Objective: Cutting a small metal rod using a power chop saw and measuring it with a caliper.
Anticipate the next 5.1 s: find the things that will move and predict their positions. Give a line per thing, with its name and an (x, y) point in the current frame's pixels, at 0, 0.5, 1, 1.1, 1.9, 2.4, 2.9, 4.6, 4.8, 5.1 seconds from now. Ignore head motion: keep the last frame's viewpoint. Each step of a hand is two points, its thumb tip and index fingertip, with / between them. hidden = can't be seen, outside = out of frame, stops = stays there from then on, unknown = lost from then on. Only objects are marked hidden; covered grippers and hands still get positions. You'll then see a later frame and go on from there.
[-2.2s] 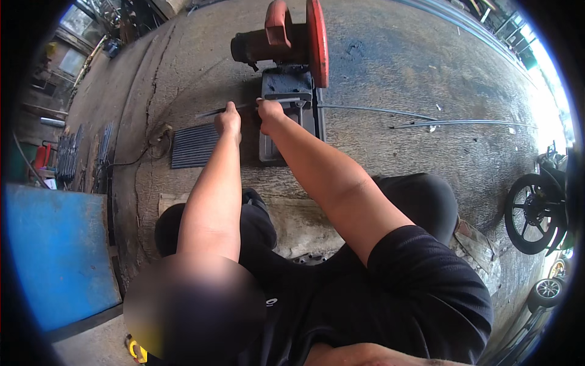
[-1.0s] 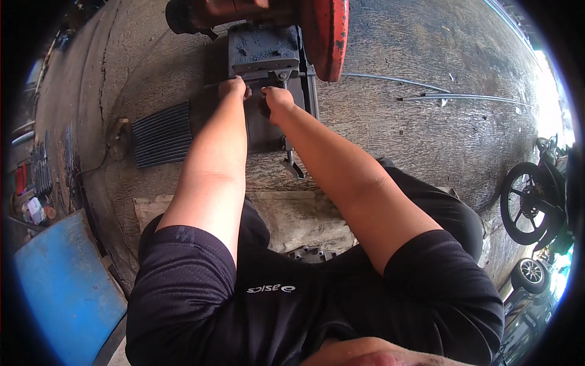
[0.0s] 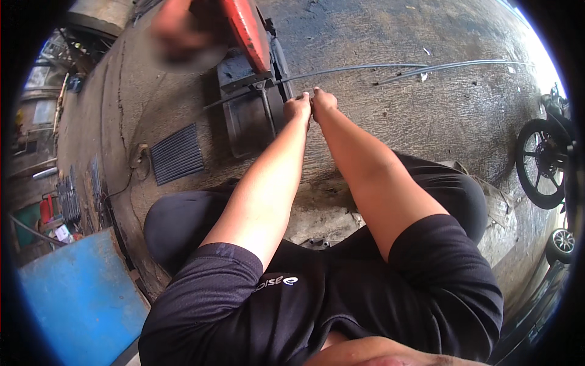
long steel rod: (355, 67) (354, 68) (356, 66) (354, 67) (334, 68) (328, 75) (322, 80) (293, 74) stops
left hand: (307, 95)/(304, 101) (307, 96)/(310, 104) (306, 93)/(310, 100) (306, 90)/(309, 97) (287, 91)/(292, 97) (277, 100)/(283, 106) (258, 106)/(260, 108) (224, 99)/(226, 100) (224, 111)/(226, 115) (224, 105)/(229, 111)
right hand: (315, 89)/(315, 99) (330, 62)/(332, 69) (328, 67)/(326, 70) (327, 70)/(325, 71) (313, 67)/(309, 70) (315, 71)/(312, 74) (316, 75)/(312, 77) (306, 74)/(307, 73) stops

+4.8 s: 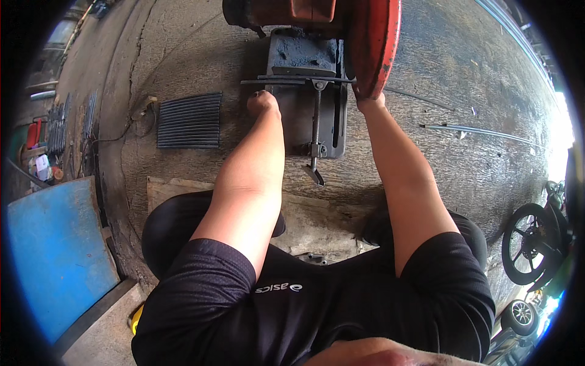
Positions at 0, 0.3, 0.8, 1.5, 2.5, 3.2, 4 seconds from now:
long steel rod: (349, 81) (346, 83) (338, 83) (333, 81) (342, 82) stops
left hand: (262, 92)/(261, 96) (263, 85)/(266, 92) (253, 81)/(258, 88) (256, 79)/(255, 87) (249, 76)/(252, 78) (248, 76)/(251, 79) (245, 76)/(249, 82)
right hand: (360, 85)/(361, 84) (356, 85)/(358, 84) (356, 83)/(356, 84) (345, 80)/(346, 85) (348, 80)/(351, 85) (346, 85)/(348, 89) (337, 84)/(354, 85)

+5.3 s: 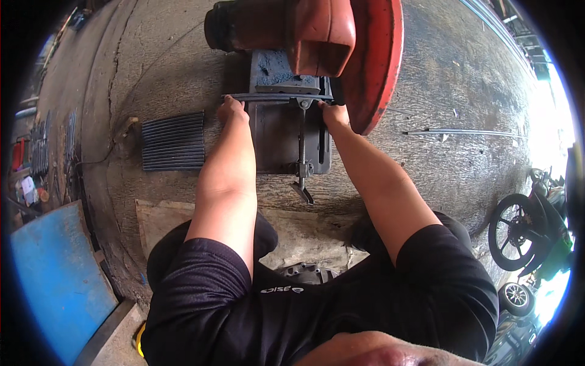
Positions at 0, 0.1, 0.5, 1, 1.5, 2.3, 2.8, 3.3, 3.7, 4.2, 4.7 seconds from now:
long steel rod: (325, 97) (325, 97) (329, 95) (329, 96) (377, 117) stops
red chop saw head: (320, 37) (320, 37) (320, 37) (320, 37) (320, 37) (313, 56) (309, 92) (307, 96) stops
left hand: (226, 95)/(233, 100) (227, 95)/(234, 100) (228, 89)/(233, 95) (231, 89)/(234, 94) (236, 84)/(235, 90) (236, 86)/(235, 90) (235, 85)/(235, 89) (231, 90)/(232, 94) (230, 93)/(230, 97) (234, 94)/(235, 97) (236, 92)/(237, 96)
right hand: (319, 103)/(335, 95) (319, 102)/(336, 94) (318, 101)/(334, 102) (324, 100)/(339, 102) (311, 130)/(314, 128) (353, 99)/(401, 70) (333, 151)/(370, 139) (327, 160)/(359, 152) (325, 165)/(351, 155) (325, 165)/(349, 152) (325, 164)/(353, 151)

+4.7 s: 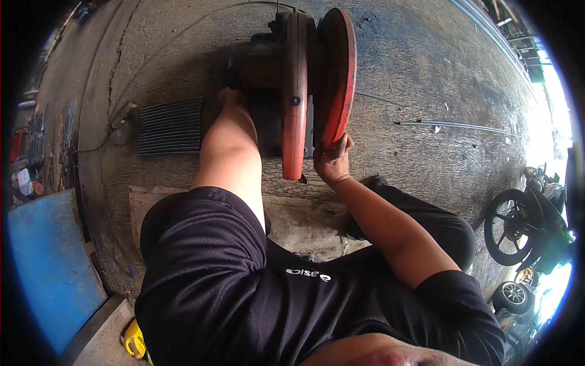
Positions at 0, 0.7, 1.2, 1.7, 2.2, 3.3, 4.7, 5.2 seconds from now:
short dark metal rod: hidden hidden hidden hidden (216, 129) (207, 165) (205, 173) (205, 173)
metal vise screw handle: (303, 178) (303, 178) (303, 178) (303, 178) (303, 178) hidden (299, 176) (298, 163)
left hand: (234, 82)/(235, 86) (235, 81)/(236, 85) (232, 81)/(233, 87) (205, 98)/(213, 104) (190, 125)/(199, 123) (179, 159)/(185, 163) (277, 176)/(284, 180) (291, 149)/(301, 148)
right hand: (319, 147)/(346, 130) (318, 146)/(346, 130) (323, 145)/(349, 130) (323, 142)/(348, 128) (319, 145)/(343, 122) (227, 172)/(231, 159) (299, 179)/(300, 166) (299, 168)/(299, 163)

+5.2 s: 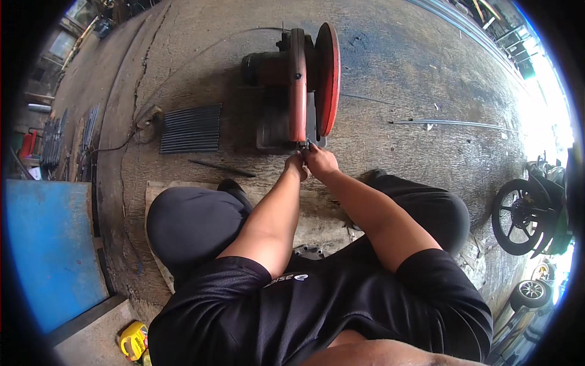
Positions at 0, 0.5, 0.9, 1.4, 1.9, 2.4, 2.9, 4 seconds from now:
left hand: (298, 150)/(307, 149) (305, 160)/(305, 149) (286, 145)/(292, 147) (297, 150)/(306, 154) (289, 145)/(302, 144) (293, 149)/(296, 148) (293, 151)/(298, 147) (293, 152)/(287, 156)
right hand: (305, 160)/(305, 157) (312, 148)/(316, 146) (303, 163)/(307, 160) (294, 146)/(309, 154) (298, 150)/(308, 155) (302, 155)/(304, 156) (305, 160)/(308, 159) (315, 156)/(320, 154)

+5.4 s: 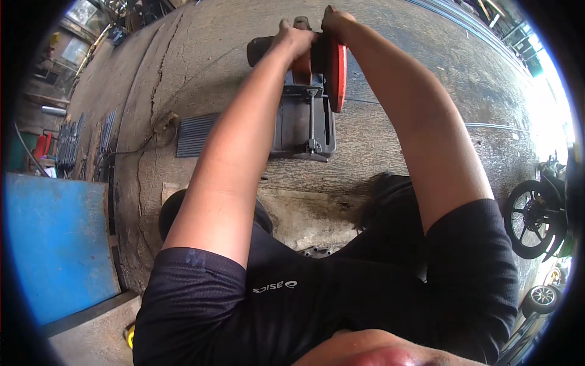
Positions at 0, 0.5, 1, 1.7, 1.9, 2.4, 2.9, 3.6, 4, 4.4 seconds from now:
red chop saw head: (309, 55) (305, 77) stops
left hand: (311, 37)/(289, 29) (317, 105)/(293, 75) (317, 107)/(295, 82) (317, 107)/(294, 84) (317, 107)/(294, 84) (316, 109)/(295, 85) (313, 109)/(295, 90) stops
right hand: (325, 24)/(331, 21) (330, 71)/(343, 62) (329, 76)/(345, 64) (328, 77)/(345, 65) stops

